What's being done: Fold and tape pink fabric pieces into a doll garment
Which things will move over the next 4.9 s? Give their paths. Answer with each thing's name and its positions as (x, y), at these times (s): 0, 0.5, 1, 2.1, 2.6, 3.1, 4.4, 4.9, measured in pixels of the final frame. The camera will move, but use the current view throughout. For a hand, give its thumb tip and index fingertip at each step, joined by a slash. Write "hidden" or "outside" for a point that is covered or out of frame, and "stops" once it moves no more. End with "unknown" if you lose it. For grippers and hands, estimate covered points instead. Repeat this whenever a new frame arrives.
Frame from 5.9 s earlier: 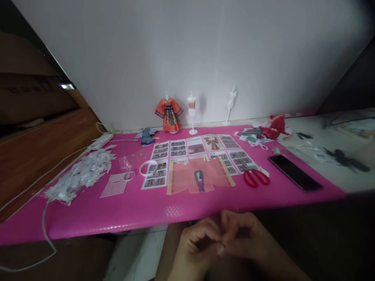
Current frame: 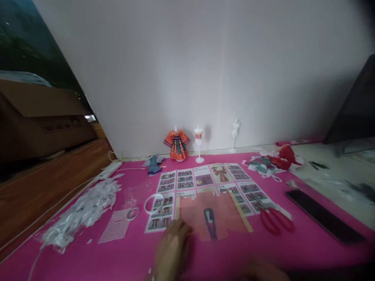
pink fabric garment piece with yellow cuffs: (211, 215) (212, 219) (213, 222) (209, 221) (210, 223) (213, 243) (223, 226) (221, 220)

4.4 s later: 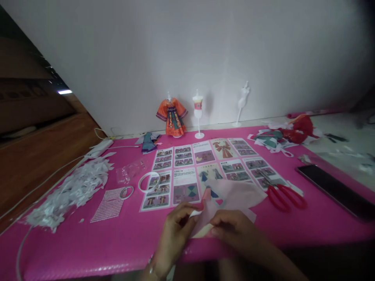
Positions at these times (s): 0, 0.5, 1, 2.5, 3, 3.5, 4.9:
left hand: (198, 216)/(202, 217) (190, 205)/(195, 209) (189, 223)/(194, 220) (191, 234)/(191, 241) (190, 229)/(187, 237) (190, 227)/(187, 235) (187, 227)/(187, 234)
right hand: (212, 231)/(210, 235) (207, 213)/(203, 203) (205, 227)/(194, 217) (196, 209)/(194, 212) (197, 213)/(193, 218) (196, 216)/(188, 220) (195, 223)/(187, 226)

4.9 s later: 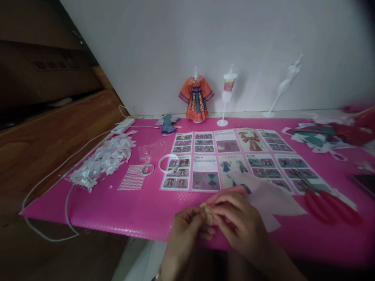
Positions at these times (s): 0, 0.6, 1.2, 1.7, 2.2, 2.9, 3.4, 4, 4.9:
left hand: (209, 213)/(208, 219) (209, 211)/(208, 217) (208, 210)/(208, 219) (208, 210)/(208, 218) (208, 207)/(208, 219) (210, 210)/(207, 217) (207, 213)/(204, 219) (212, 212)/(207, 222) (204, 206)/(199, 212)
right hand: (219, 212)/(211, 213) (220, 215)/(210, 216) (219, 214)/(211, 219) (220, 214)/(212, 221) (219, 215)/(214, 224) (230, 222)/(217, 217) (234, 220)/(225, 217) (235, 223)/(227, 220) (245, 214)/(239, 215)

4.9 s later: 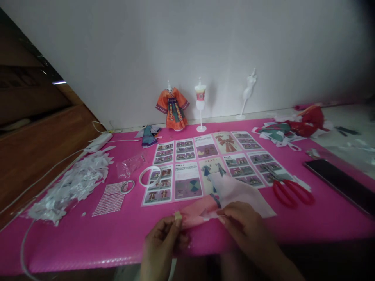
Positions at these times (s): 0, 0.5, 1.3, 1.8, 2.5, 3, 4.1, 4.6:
pink fabric garment piece with yellow cuffs: (224, 201) (224, 202) (214, 209) (216, 213) (226, 204) (217, 213) (218, 208) (217, 209)
left hand: (183, 217)/(181, 224) (184, 222)/(181, 230) (182, 223)/(179, 232) (183, 223)/(179, 231) (194, 233)/(186, 220) (187, 225)/(182, 221) (192, 227)/(195, 217) (188, 226)/(193, 218)
right hand: (223, 216)/(219, 219) (221, 214)/(216, 206) (215, 195)/(212, 196) (222, 201)/(219, 198) (203, 226)/(196, 225) (219, 214)/(211, 214) (224, 217)/(219, 218) (225, 222)/(220, 223)

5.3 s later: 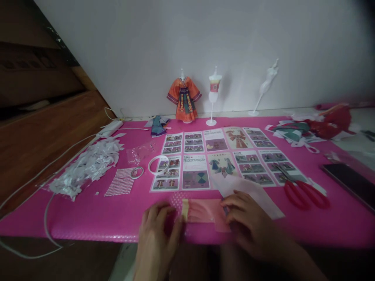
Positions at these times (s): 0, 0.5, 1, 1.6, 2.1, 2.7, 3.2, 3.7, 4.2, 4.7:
pink fabric garment piece with yellow cuffs: (223, 205) (225, 202) (226, 200) (227, 198) (226, 198) (226, 199) stops
left hand: (180, 217)/(177, 211) (185, 209)/(181, 222) (188, 205)/(185, 213) (198, 213)/(188, 217) (201, 211)/(191, 213) (199, 209)/(195, 210) (201, 211)/(199, 206) (198, 206)/(195, 210) (196, 202)/(190, 204) (197, 207)/(194, 195)
right hand: (240, 228)/(229, 228) (219, 228)/(212, 218) (224, 219)/(219, 224) (224, 215)/(214, 212) (224, 212)/(219, 216) (225, 213)/(216, 212) (226, 213)/(220, 214) (226, 213)/(217, 213) (225, 215)/(217, 211) (224, 215)/(216, 215)

